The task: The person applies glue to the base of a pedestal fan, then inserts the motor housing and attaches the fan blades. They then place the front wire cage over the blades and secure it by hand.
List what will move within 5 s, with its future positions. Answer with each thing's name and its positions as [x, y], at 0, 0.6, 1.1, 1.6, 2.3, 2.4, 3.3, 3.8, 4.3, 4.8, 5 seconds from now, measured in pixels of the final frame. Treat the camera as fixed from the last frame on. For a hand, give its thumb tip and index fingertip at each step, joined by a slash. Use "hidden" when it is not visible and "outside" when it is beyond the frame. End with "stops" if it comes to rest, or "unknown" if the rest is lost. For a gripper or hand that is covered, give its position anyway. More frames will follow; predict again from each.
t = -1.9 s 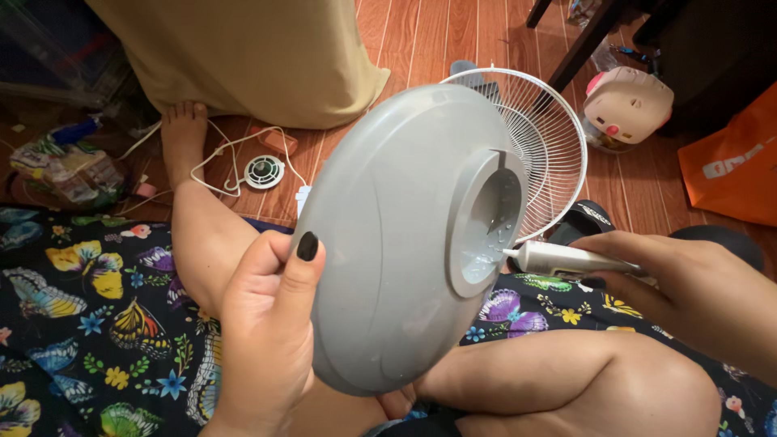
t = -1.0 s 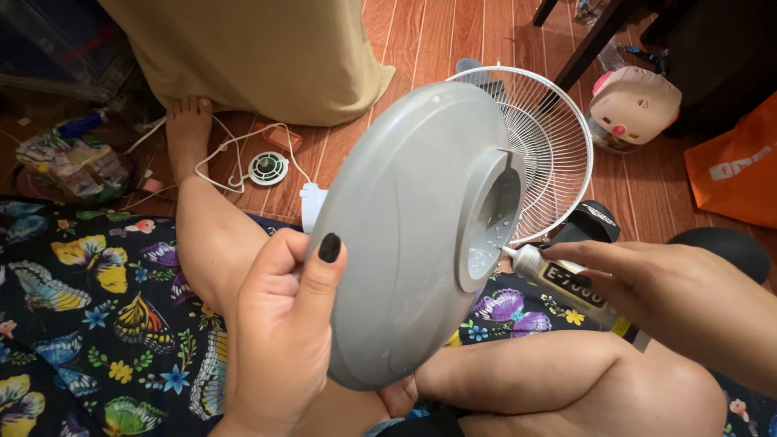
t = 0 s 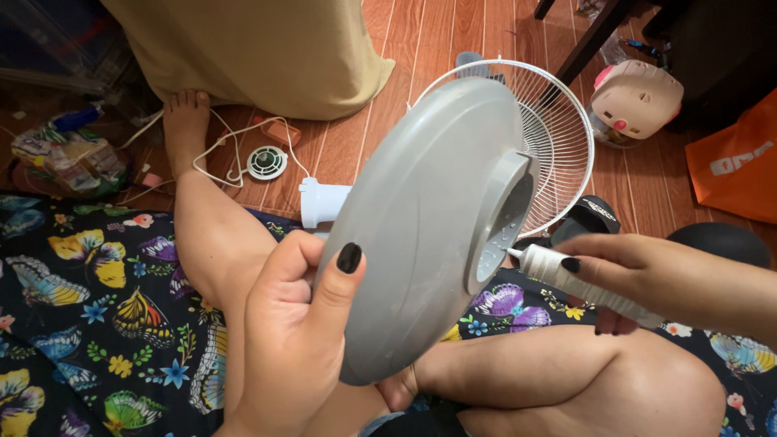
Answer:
gray round fan base: [421, 231] [422, 229] [436, 225] [437, 220] [433, 232] [434, 232] [436, 278] [443, 281] [435, 264] [435, 256] [434, 262]
white E-7000 glue tube: [583, 283] [576, 265] [586, 285] [576, 262] [569, 248] [570, 248] [602, 245] [616, 247] [603, 267] [635, 293] [627, 293]
left hand: [348, 262]/[355, 268] [348, 251]/[352, 261] [363, 272]/[367, 279] [365, 266]/[368, 271] [365, 261]/[368, 270] [365, 263]/[368, 269] [338, 215]/[351, 232] [338, 213]/[350, 229] [338, 211]/[352, 228] [346, 222]/[355, 246] [336, 231]/[345, 254]
right hand: [568, 263]/[554, 262] [561, 291]/[554, 241] [569, 266]/[567, 276] [565, 267]/[559, 248] [585, 288]/[553, 237] [597, 286]/[559, 234] [619, 272]/[566, 239] [642, 279]/[577, 247] [641, 308]/[583, 257] [614, 297]/[595, 257] [617, 299]/[598, 263]

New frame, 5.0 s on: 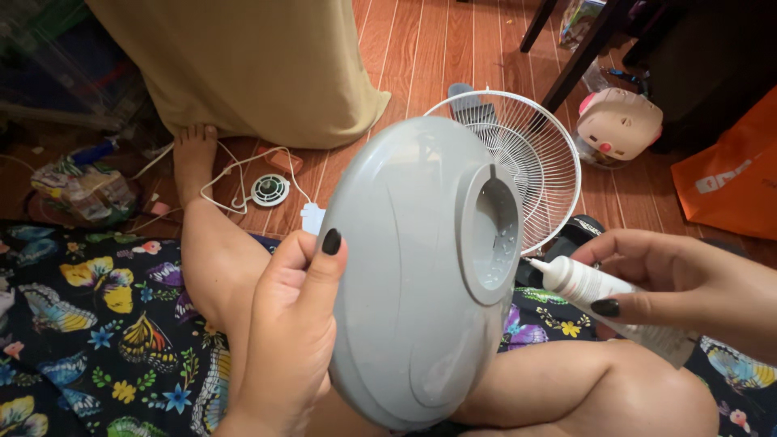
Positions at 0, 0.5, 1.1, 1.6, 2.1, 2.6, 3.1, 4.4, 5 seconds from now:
gray round fan base: [420, 271] [429, 266] [430, 269] [444, 269] [443, 247] [430, 255] [428, 262] [405, 303] [408, 307]
white E-7000 glue tube: [609, 301] [596, 278] [585, 286] [578, 294] [549, 336] [640, 279] [641, 278] [487, 309] [470, 294]
left hand: [330, 243]/[339, 265] [340, 254]/[346, 270] [350, 261]/[356, 279] [374, 277]/[374, 290] [373, 278]/[380, 288] [346, 264]/[353, 276] [318, 255]/[325, 272] [310, 287]/[327, 283] [331, 289]/[317, 315]
right hand: [599, 306]/[582, 274] [598, 298]/[579, 261] [598, 303]/[569, 264] [607, 313]/[570, 275] [593, 356]/[573, 333] [634, 293]/[613, 257] [627, 281]/[596, 257] [484, 311]/[474, 290] [468, 294]/[463, 279]

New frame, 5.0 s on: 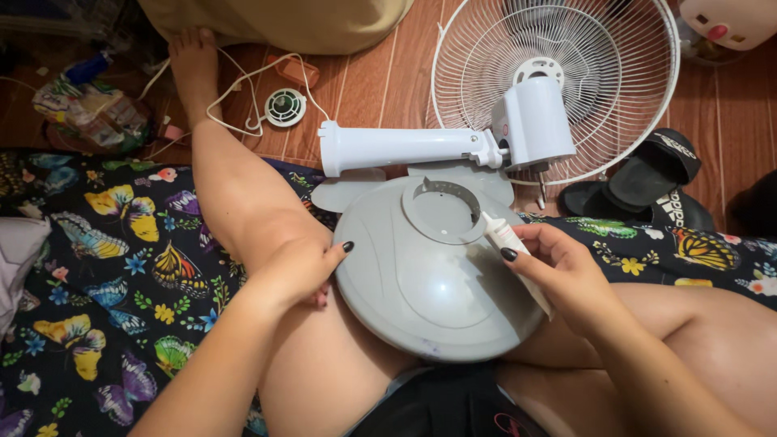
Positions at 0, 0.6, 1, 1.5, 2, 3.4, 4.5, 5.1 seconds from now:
gray round fan base: [437, 268] [444, 233] stops
white E-7000 glue tube: [515, 257] [503, 234] [509, 227] [509, 228] [510, 228] [507, 225] stops
left hand: [346, 248]/[332, 277] [422, 189]/[425, 179] [451, 184]/[474, 147] [463, 171]/[465, 163] [472, 146]/[467, 142] [460, 137]/[461, 131] [466, 164]/[463, 156] [475, 160]/[464, 163]
right hand: [513, 258]/[507, 238] [500, 235]/[497, 220] [508, 225]/[501, 211] [509, 230]/[500, 213] [511, 227]/[502, 212] [510, 226]/[500, 211] [508, 227]/[498, 210] [494, 237]/[501, 202]

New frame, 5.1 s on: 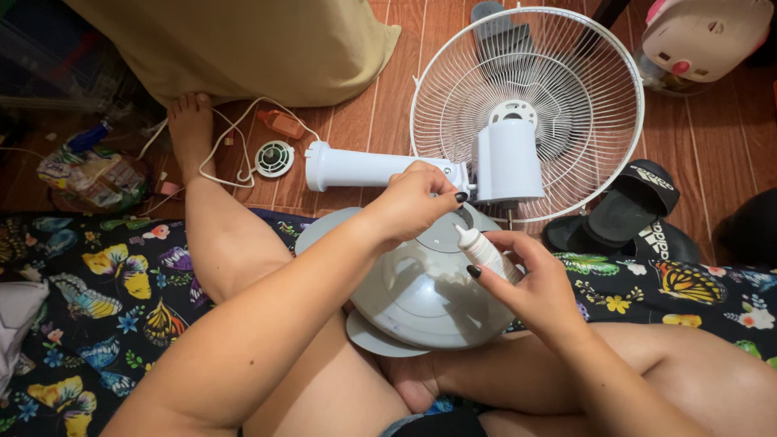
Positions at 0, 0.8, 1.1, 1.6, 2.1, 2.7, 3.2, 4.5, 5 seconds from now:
white E-7000 glue tube: [488, 259] [495, 248] [499, 247] [504, 249] [524, 226] [675, 159] [508, 204] [448, 231] [432, 246]
small white glue cap with pin: hidden hidden hidden hidden hidden hidden hidden [550, 197] [493, 224]
left hand: [458, 201]/[449, 203] [468, 204]/[462, 202] [455, 175]/[453, 178] [312, 68]/[307, 72] outside [384, 196]/[374, 175] [515, 247]/[508, 205] [460, 259]/[452, 226] [440, 270]/[437, 252]
right hand: [481, 275]/[486, 240] [489, 264]/[497, 233] [490, 262]/[498, 230] [496, 268]/[504, 237] [521, 234]/[523, 216] [677, 157]/[672, 139] [545, 204]/[533, 195] [557, 211]/[557, 209] [491, 240]/[499, 232]

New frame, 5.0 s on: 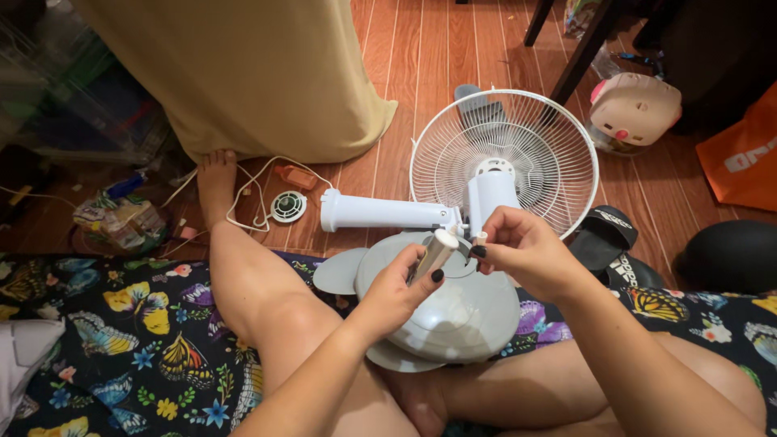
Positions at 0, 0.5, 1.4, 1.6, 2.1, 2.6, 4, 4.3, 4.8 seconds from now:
white E-7000 glue tube: [433, 257] [434, 251] [444, 237] [446, 234] [456, 251] stops
small white glue cap with pin: [481, 237] [501, 233] [534, 201] [536, 193] [528, 211] [519, 217] [520, 223] stops
left hand: [441, 273]/[436, 264] [442, 265]/[438, 248] [456, 253]/[455, 240] [460, 251]/[457, 231] [470, 267]/[464, 242] [472, 270]/[464, 245] [470, 271]/[462, 248] [471, 273]/[463, 245] [476, 272]/[464, 240]
right hand: [480, 249]/[486, 243] [509, 237]/[505, 227] [545, 213]/[542, 200] [550, 201]/[544, 186] [542, 222]/[540, 202] [534, 225]/[528, 206] [538, 229]/[529, 213] [541, 228]/[532, 211] [547, 225]/[541, 208]

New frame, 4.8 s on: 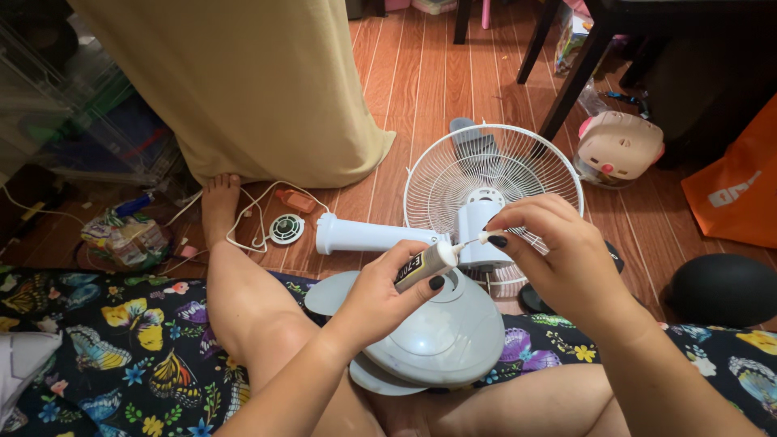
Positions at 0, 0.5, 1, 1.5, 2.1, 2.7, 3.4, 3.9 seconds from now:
white E-7000 glue tube: [425, 266] [427, 266] [427, 264] [428, 267] [429, 268] [429, 269] [431, 280] [399, 301]
small white glue cap with pin: [483, 237] [485, 234] [500, 227] [487, 234] [485, 236] [486, 239] [468, 266] [423, 285]
left hand: [440, 284]/[433, 256] [443, 283]/[437, 255] [442, 284]/[438, 254] [443, 286]/[438, 256] [444, 286]/[438, 258] [444, 289]/[436, 258] [445, 300]/[433, 267] [404, 313]/[399, 299]
right hand: [504, 241]/[497, 225] [501, 238]/[499, 222] [520, 235]/[515, 216] [507, 238]/[502, 222] [506, 239]/[501, 223] [505, 244]/[500, 229] [481, 267]/[475, 256] [429, 279]/[430, 279]

